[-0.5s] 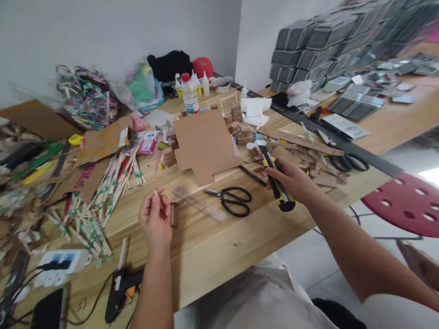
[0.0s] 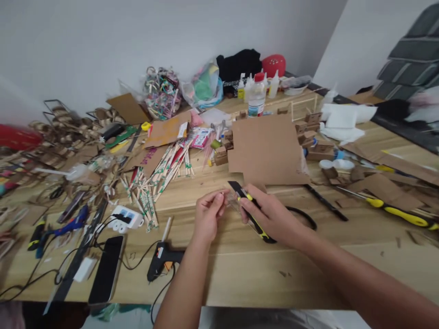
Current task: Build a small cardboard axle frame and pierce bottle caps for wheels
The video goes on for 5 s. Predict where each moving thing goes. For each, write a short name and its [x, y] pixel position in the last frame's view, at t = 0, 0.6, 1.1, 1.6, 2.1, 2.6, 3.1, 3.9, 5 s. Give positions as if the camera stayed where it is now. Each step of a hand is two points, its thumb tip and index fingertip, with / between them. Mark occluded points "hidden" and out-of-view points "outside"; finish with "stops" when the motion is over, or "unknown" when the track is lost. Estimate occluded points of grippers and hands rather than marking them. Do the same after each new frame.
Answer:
thin wooden stick: [224, 193] [233, 201] [234, 204] [231, 207] [232, 208] stops
left hand: [225, 193]/[229, 191] [237, 202]/[245, 206] [240, 202]/[245, 211] [240, 207]/[243, 207] [241, 209]/[244, 205] [243, 211]/[246, 207] [240, 209]/[245, 206] [242, 209]/[248, 215] [242, 209]/[245, 202]
right hand: [238, 196]/[243, 207] [245, 208]/[256, 221] [244, 209]/[253, 224] [243, 213]/[249, 230] [246, 214]/[249, 232] [247, 216]/[249, 234] [248, 214]/[253, 233] [244, 217]/[249, 232] [245, 212]/[251, 230]

